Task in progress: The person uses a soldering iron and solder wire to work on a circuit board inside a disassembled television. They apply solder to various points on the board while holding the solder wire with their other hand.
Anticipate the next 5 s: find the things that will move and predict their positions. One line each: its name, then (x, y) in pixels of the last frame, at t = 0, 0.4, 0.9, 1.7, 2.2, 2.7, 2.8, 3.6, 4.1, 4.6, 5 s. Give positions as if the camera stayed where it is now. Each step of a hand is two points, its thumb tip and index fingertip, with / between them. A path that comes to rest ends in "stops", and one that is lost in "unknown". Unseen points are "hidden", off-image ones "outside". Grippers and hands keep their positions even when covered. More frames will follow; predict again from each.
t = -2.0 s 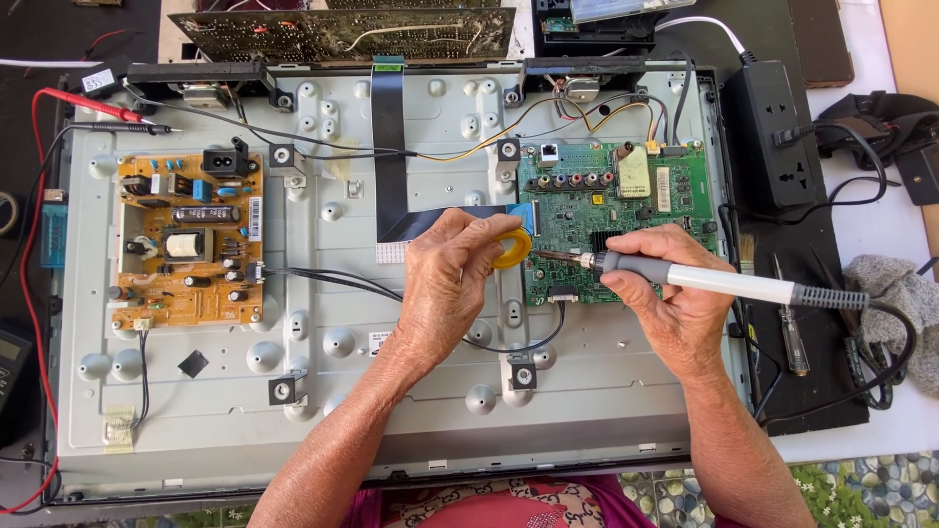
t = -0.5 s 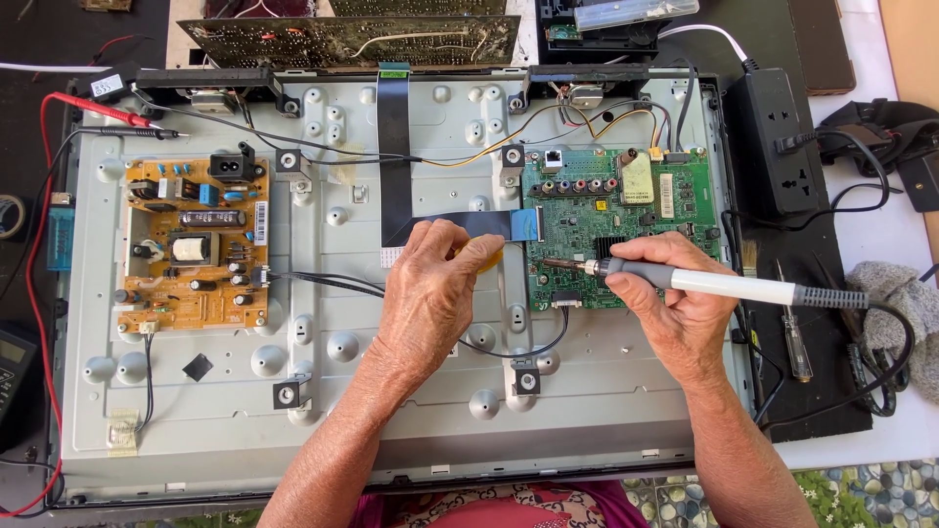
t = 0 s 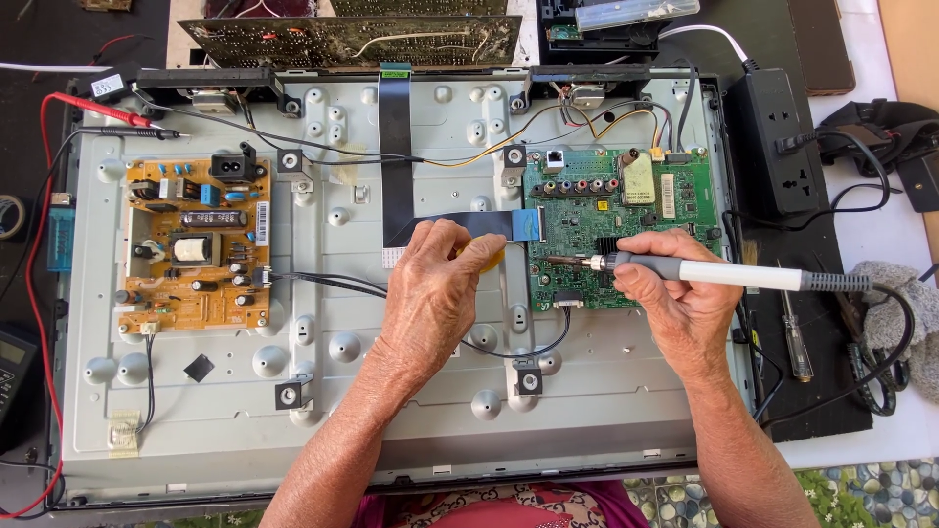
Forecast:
white and gray soldering iron: (700, 271) (699, 264) (704, 259) (698, 254) (700, 252) (697, 250) (697, 250) (664, 332) (641, 373) (617, 388) (617, 386)
yellow solder wire spool: (487, 255) (488, 255) (489, 255) (491, 255) (492, 254) (492, 254) (493, 255) (488, 263) (486, 271) (488, 270) (495, 273)
left hand: (473, 257)/(500, 245) (473, 256)/(502, 246) (475, 257)/(503, 246) (477, 257)/(503, 244) (478, 257)/(504, 244) (479, 257)/(505, 245) (477, 258)/(504, 245) (478, 257)/(491, 237) (482, 269)/(489, 246) (485, 267)/(490, 240) (490, 273)/(494, 244)
right hand: (622, 263)/(628, 249) (624, 256)/(629, 243) (629, 251)/(633, 239) (627, 249)/(629, 239) (632, 245)/(631, 236) (627, 247)/(628, 237) (626, 246)/(630, 237) (600, 306)/(597, 288) (578, 328)/(584, 315) (571, 324)/(565, 327) (574, 324)/(568, 328)

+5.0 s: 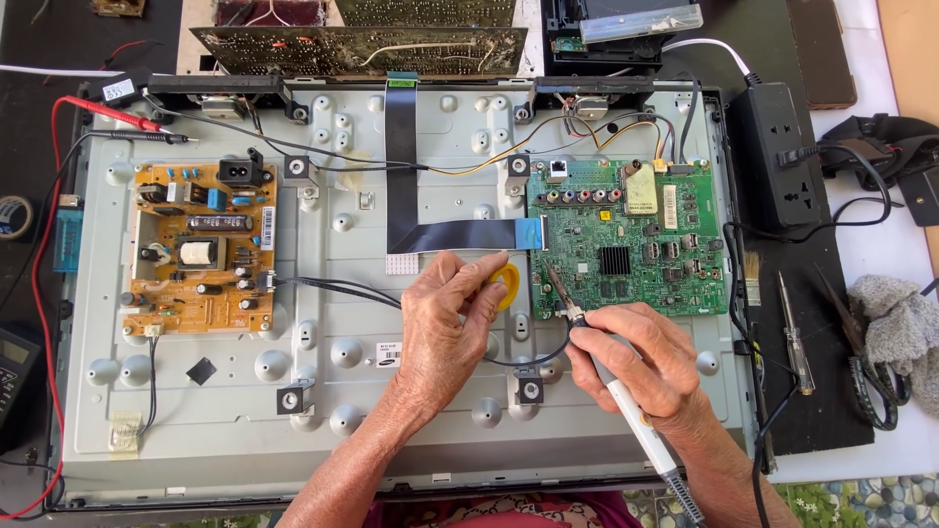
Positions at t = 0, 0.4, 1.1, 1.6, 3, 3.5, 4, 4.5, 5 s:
white and gray soldering iron: (624, 399) (620, 398) (622, 404) (624, 403) (604, 404) (604, 401) (612, 398) stops
yellow solder wire spool: (502, 283) (498, 285) (499, 286) (501, 286) (514, 261) (514, 251) (515, 256) stops
left hand: (497, 283)/(501, 254) (495, 283)/(499, 255) (496, 281)/(493, 253) (498, 283)/(498, 253) (512, 260)/(516, 230) (526, 260)/(523, 221) (507, 256)/(509, 219) (523, 265)/(522, 218) (529, 264)/(528, 222)
right hand: (580, 336)/(574, 339) (574, 335)/(572, 341) (579, 341)/(572, 346) (582, 344)/(574, 350) (564, 345)/(560, 346) (566, 347)/(559, 351) (569, 346)/(562, 349) stops

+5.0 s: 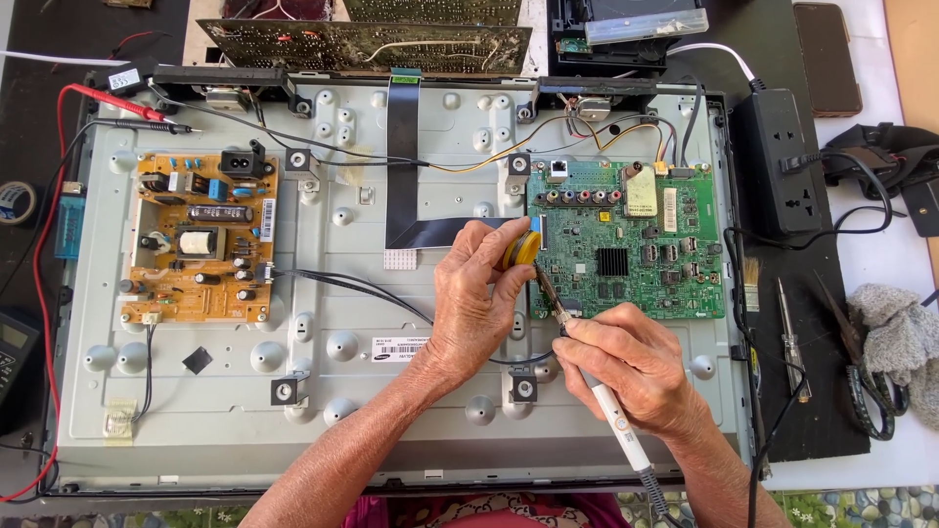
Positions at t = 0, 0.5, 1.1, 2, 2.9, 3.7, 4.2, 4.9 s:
right hand: (561, 344)/(560, 343) (588, 339)/(573, 343) (572, 341)/(566, 340) (570, 343)/(564, 340) (578, 341)/(570, 341) (567, 343)/(560, 343) (566, 343)/(557, 344) (574, 342)/(562, 346)

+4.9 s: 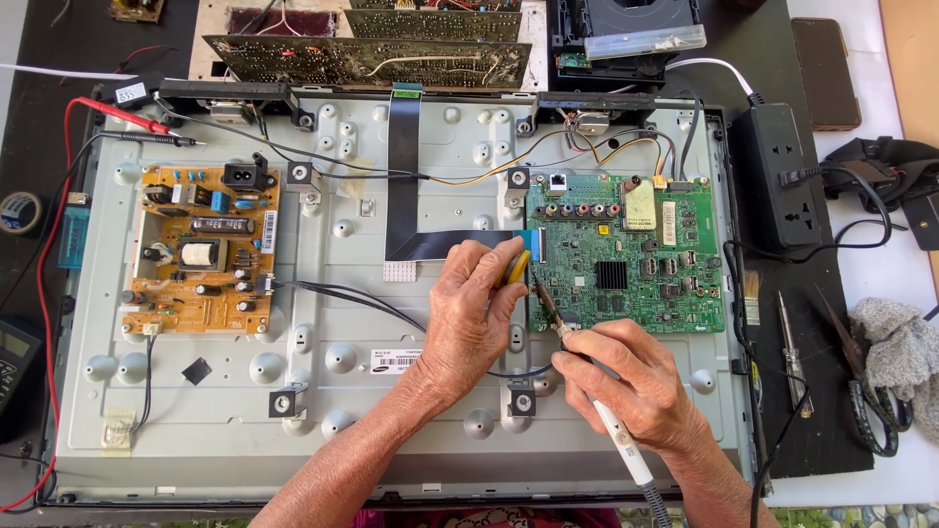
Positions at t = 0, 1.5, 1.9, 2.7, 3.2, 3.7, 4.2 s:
white and gray soldering iron: (606, 412) (651, 412) (647, 409) (639, 410) (637, 412) (631, 416) (628, 417)
left hand: (518, 277)/(519, 241) (509, 298)/(521, 262) (522, 291)/(534, 256) (523, 287)/(534, 254) (526, 291)/(533, 255) (526, 287)/(534, 253) (519, 284)/(527, 250)
right hand: (575, 353)/(563, 357) (597, 355)/(593, 348) (593, 354)/(590, 347) (588, 356)/(582, 350) (589, 357)/(583, 354) (581, 359)/(575, 359) (578, 361)/(575, 360)

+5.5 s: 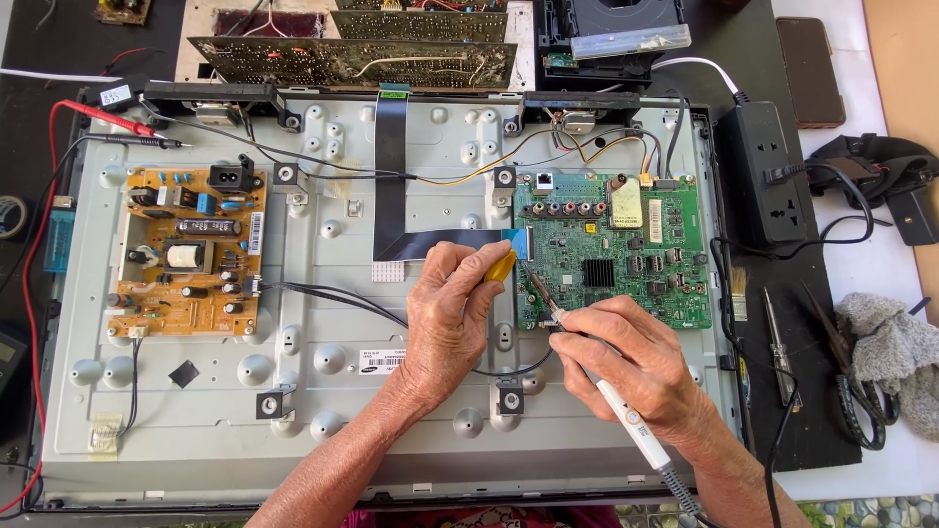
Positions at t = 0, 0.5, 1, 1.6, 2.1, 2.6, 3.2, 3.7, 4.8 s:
yellow solder wire spool: (499, 268) (497, 270) (496, 277) (494, 281) (486, 303) (487, 294) (485, 304) stops
left hand: (496, 276)/(506, 240) (496, 278)/(507, 245) (489, 285)/(504, 254) (483, 287)/(501, 260) (472, 315)/(495, 290) (482, 300)/(501, 276) (471, 311)/(495, 297) stops

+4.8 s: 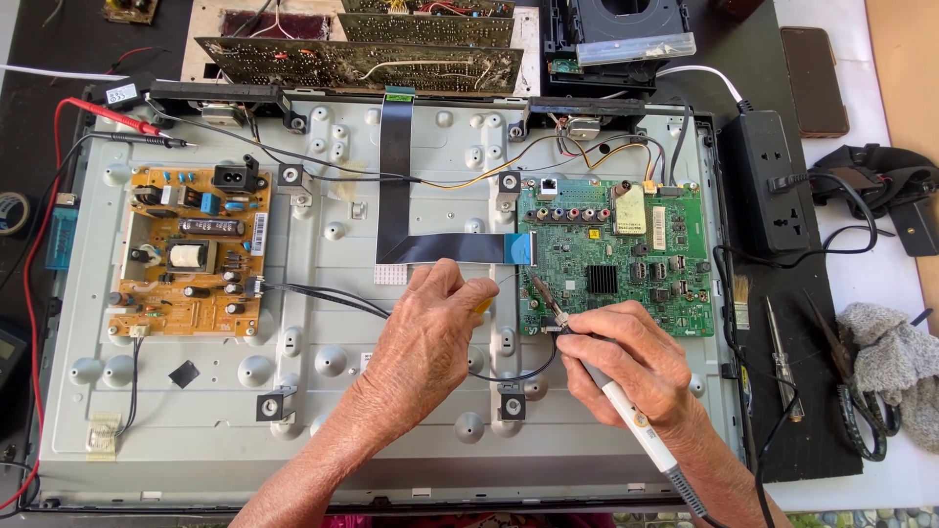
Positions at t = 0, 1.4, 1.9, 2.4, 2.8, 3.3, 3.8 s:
white and gray soldering iron: (621, 399) (686, 392) (726, 358) (738, 342) (715, 349) (708, 351) (711, 340)
left hand: (472, 313)/(496, 296) (475, 317)/(502, 308) (447, 336)/(501, 327) (450, 330)/(505, 317) (479, 321)/(514, 323) stops
right hand: (568, 346)/(560, 346) (616, 333)/(619, 333) (630, 334)/(646, 312) (659, 323)/(659, 307) (633, 321)/(638, 312) (627, 322)/(632, 316) (634, 312)/(637, 307)

